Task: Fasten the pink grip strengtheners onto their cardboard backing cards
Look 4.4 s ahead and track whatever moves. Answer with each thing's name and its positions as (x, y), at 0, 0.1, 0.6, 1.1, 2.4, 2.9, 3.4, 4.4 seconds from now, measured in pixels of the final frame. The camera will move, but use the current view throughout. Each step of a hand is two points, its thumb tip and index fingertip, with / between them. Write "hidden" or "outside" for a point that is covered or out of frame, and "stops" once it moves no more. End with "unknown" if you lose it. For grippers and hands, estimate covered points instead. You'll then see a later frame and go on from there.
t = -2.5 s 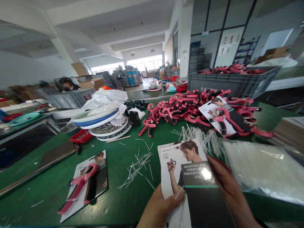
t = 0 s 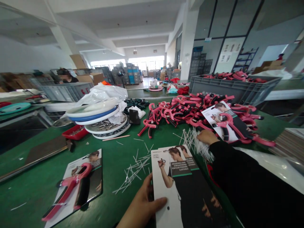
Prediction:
printed cardboard backing card: (178, 189) (178, 188) (181, 188) (181, 188) (181, 188) (180, 186) (181, 191) (189, 193)
white zip tie: hidden hidden hidden hidden hidden (181, 185) (182, 183) (189, 183)
white zip tie: hidden (198, 136) (196, 168) (188, 176) (199, 177) (212, 184) (223, 208) (211, 213)
left hand: (166, 198)/(158, 172) (167, 196)/(158, 171) (165, 187)/(160, 175) (182, 200)/(178, 208) (165, 194)/(171, 197) (166, 197)/(160, 192) (172, 200)/(166, 200) (183, 207)/(179, 203)
right hand: (195, 134)/(196, 132) (197, 133)/(198, 132) (193, 163)/(194, 164) (185, 175)/(187, 180) (193, 175)/(188, 183) (203, 185)/(198, 184) (209, 209)/(205, 201) (223, 220)/(226, 189)

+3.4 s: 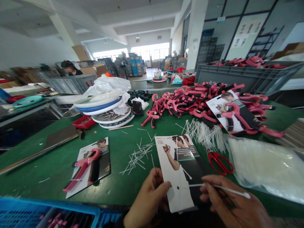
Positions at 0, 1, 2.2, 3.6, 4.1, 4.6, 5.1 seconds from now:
printed cardboard backing card: (180, 172) (187, 174) (196, 160) (168, 167) (172, 159) (182, 155) (184, 155)
white zip tie: (181, 166) (188, 167) hidden (169, 159) (171, 155) (180, 153) (179, 152)
white zip tie: (219, 187) (208, 191) (203, 163) hidden (156, 170) (174, 168) (171, 168)
left hand: (172, 180)/(166, 180) (181, 186)/(178, 183) (204, 163)/(206, 170) (165, 185)/(151, 168) (157, 170)/(158, 171) (157, 158)/(159, 161) (169, 168)/(150, 150)
right hand: (204, 187)/(202, 182) (218, 197)/(223, 172) unknown

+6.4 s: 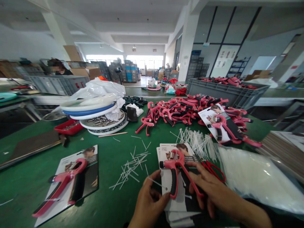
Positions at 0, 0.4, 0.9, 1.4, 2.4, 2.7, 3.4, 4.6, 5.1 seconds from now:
printed cardboard backing card: (180, 177) (182, 178) (182, 178) (182, 178) (182, 178) (182, 178) (182, 181) (181, 184) (181, 185)
pink grip strengthener: (179, 170) (178, 171) (178, 169) (180, 172) (180, 172) (179, 172) (182, 175) (180, 176) (180, 177)
white zip tie: hidden hidden (177, 153) (181, 165) (183, 165) (182, 165) (182, 164) (180, 179) (179, 176)
white zip tie: (158, 184) (183, 198) (183, 198) (183, 198) (183, 198) (183, 198) hidden hidden hidden
left hand: (169, 192)/(161, 173) (161, 188)/(150, 163) (182, 153)/(180, 151) (180, 162)/(186, 165) (178, 164)/(185, 166) (178, 164)/(184, 166) (183, 168)/(185, 171) (179, 178)/(181, 171) (179, 178)/(180, 172)
right hand: (189, 173)/(185, 164) (190, 188)/(180, 178) (184, 173)/(180, 176) (184, 167)/(184, 173) (184, 167)/(185, 175) (183, 167)/(183, 174) (184, 170)/(181, 168) (189, 191)/(184, 195) (189, 193)/(186, 203)

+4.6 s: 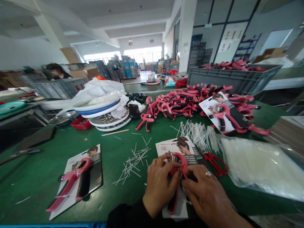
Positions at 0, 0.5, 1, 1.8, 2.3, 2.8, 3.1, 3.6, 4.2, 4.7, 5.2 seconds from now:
white zip tie: hidden hidden hidden (171, 190) (172, 189) (173, 188) (172, 189) (175, 193) (183, 189) (186, 196) (182, 194)
left hand: (178, 171)/(180, 165) (178, 171)/(179, 166) (170, 170)/(166, 159) (165, 190)/(167, 187) (166, 189)/(170, 190) (166, 190)/(170, 191) (166, 189)/(170, 190) (173, 195)/(175, 193) (182, 200)/(184, 198) (179, 203)/(182, 204) (177, 204)/(183, 191)
right hand: (188, 184)/(183, 188) (187, 186)/(185, 195) (198, 207)/(187, 205) (174, 194)/(176, 194) (177, 190)/(174, 195) (178, 190)/(174, 195) (178, 191)/(175, 196) (175, 193)/(181, 198) (190, 195)/(187, 200) (196, 197)/(197, 204) (195, 197)/(197, 209)

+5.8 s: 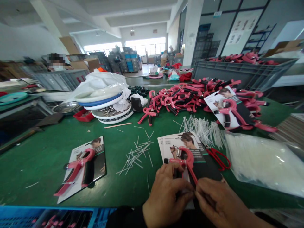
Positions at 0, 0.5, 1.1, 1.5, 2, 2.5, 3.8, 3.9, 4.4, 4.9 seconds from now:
red-handled scissors: (216, 156) (216, 156) (216, 156) (216, 156) (216, 156) (216, 156) (242, 177) (240, 190) (215, 152) (211, 154)
white zip tie: (192, 192) (194, 195) (185, 187) (184, 186) (184, 184) hidden hidden hidden hidden hidden
left hand: (192, 194)/(195, 190) (185, 193)/(189, 193) (181, 192)/(185, 191) (177, 192)/(181, 188) (179, 189)/(184, 186) (175, 184)/(185, 175) (176, 170)/(179, 171) (176, 171)/(179, 169) (173, 175)/(177, 171) (176, 175)/(179, 175)
right hand: (199, 192)/(203, 204) (205, 194)/(201, 200) (197, 193)/(189, 192) (196, 196)/(191, 196) (199, 195)/(191, 193) (195, 195)/(191, 194) (234, 180)/(216, 166) (235, 205)/(212, 172) (211, 169)/(198, 167) (202, 173)/(195, 172)

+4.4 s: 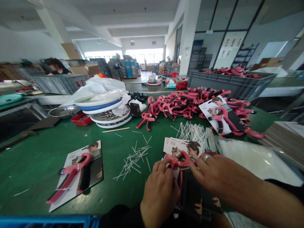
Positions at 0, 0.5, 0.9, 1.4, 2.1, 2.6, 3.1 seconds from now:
red-handled scissors: (209, 155) (205, 158) (204, 159) (206, 184) (191, 184) (188, 184) (187, 184)
left hand: (171, 178)/(175, 175) (173, 178)/(176, 179) (173, 176)/(176, 178) (150, 161)/(151, 163) (173, 202)/(174, 220) (167, 195)/(167, 213) (168, 198)/(166, 216)
right hand: (205, 172)/(194, 170) (198, 176)/(191, 175) (195, 176)/(190, 177) (204, 177)/(196, 177) (189, 201)/(184, 185) (186, 202)/(180, 182) (182, 197)/(180, 182)

